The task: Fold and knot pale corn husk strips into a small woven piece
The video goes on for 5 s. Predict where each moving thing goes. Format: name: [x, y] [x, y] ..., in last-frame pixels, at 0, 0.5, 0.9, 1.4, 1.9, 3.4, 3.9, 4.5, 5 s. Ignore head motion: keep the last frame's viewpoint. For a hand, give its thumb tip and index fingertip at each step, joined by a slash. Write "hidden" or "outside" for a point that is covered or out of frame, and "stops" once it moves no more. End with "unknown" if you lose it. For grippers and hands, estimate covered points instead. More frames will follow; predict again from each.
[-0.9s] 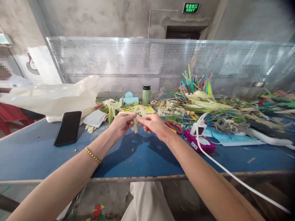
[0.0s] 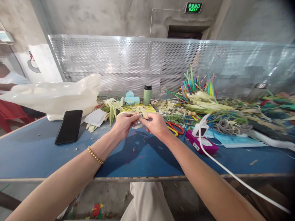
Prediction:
pale corn husk strips: [140, 118] [140, 118] [140, 118] [142, 119] [142, 114] [140, 121] [142, 123] [143, 123] [146, 125]
left hand: [143, 116]/[140, 118] [143, 114]/[140, 117] [142, 114]/[140, 116] [143, 117]/[142, 118] [142, 114]/[141, 116] [144, 117]/[140, 119] [148, 123]/[144, 125] [149, 122]/[144, 126] [150, 121]/[147, 125]
right hand: [138, 120]/[143, 123] [138, 119]/[142, 122] [138, 120]/[141, 121] [140, 116]/[146, 119] [139, 115]/[143, 119] [138, 117]/[144, 122] [144, 117]/[143, 119] [144, 116]/[145, 118] [145, 115]/[148, 117]

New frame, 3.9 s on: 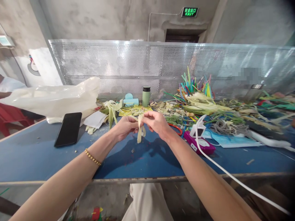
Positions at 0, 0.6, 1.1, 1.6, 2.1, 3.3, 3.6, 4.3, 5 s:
pale corn husk strips: [140, 125] [142, 124] [144, 126] [141, 125] [140, 122] [141, 122] [140, 120] stops
left hand: [146, 125]/[143, 127] [147, 123]/[143, 127] [147, 123]/[145, 127] [143, 119]/[141, 123] [143, 119]/[140, 122] [143, 120]/[142, 120] [141, 118]/[139, 119] [142, 118]/[140, 121] [140, 116]/[138, 119]

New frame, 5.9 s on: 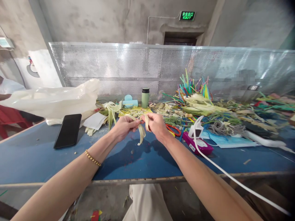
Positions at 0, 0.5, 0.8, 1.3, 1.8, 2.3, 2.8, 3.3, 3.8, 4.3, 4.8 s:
left hand: [144, 121]/[138, 128] [144, 122]/[142, 127] [143, 125]/[143, 124] [138, 127]/[141, 119] [137, 127]/[141, 123] [143, 122]/[143, 124] [144, 123]/[141, 129] [140, 117]/[143, 125] [144, 122]/[141, 126] [143, 122]/[141, 121] [141, 121]/[139, 121]
right hand: [139, 116]/[142, 122] [141, 116]/[142, 122] [142, 116]/[143, 121] [150, 112]/[149, 112] [140, 119]/[143, 122] [141, 118]/[144, 120] [142, 119]/[144, 120] [142, 118]/[144, 120] [141, 117]/[143, 120] [142, 113]/[145, 118] [140, 118]/[141, 118]

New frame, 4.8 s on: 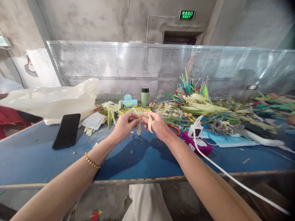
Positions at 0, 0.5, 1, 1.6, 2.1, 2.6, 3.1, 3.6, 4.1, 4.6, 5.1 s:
left hand: [140, 121]/[139, 120] [136, 120]/[138, 119] [136, 119]/[138, 119] [135, 119]/[137, 120] [138, 117]/[138, 118] [139, 119]/[138, 122] [142, 120]/[139, 124] [143, 124]/[140, 128] [144, 121]/[139, 124] [144, 126]/[140, 127] [142, 122]/[140, 128]

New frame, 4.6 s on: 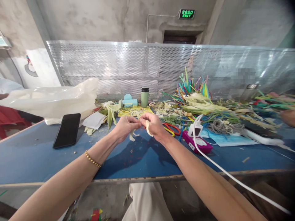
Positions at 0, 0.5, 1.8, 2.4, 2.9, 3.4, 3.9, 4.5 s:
pale corn husk strips: [139, 125] [138, 125] [135, 121] [141, 128] [143, 126] [137, 125] stops
left hand: [144, 125]/[140, 127] [142, 121]/[140, 128] [139, 119]/[136, 117] [145, 129]/[144, 131] [146, 132]/[144, 133] [138, 124]/[136, 124] [139, 120]/[137, 122] [139, 118]/[137, 120]
right hand: [139, 120]/[140, 122] [140, 116]/[141, 119] [137, 123]/[139, 121] [138, 118]/[139, 121] [144, 113]/[146, 115] [140, 116]/[141, 118] [139, 119]/[136, 121] [140, 121]/[135, 123]

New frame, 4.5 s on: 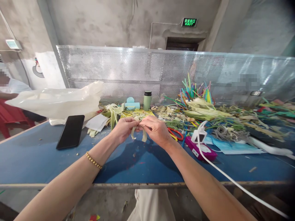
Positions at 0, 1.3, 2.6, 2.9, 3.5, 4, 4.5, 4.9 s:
pale corn husk strips: [139, 128] [137, 124] [141, 122] [140, 124] stops
left hand: [142, 122]/[139, 123] [143, 123]/[138, 123] [142, 122]/[140, 120] [141, 123]/[139, 120] [141, 126]/[140, 124] [141, 124]/[139, 121] [136, 124]/[134, 123] [138, 126]/[139, 122]

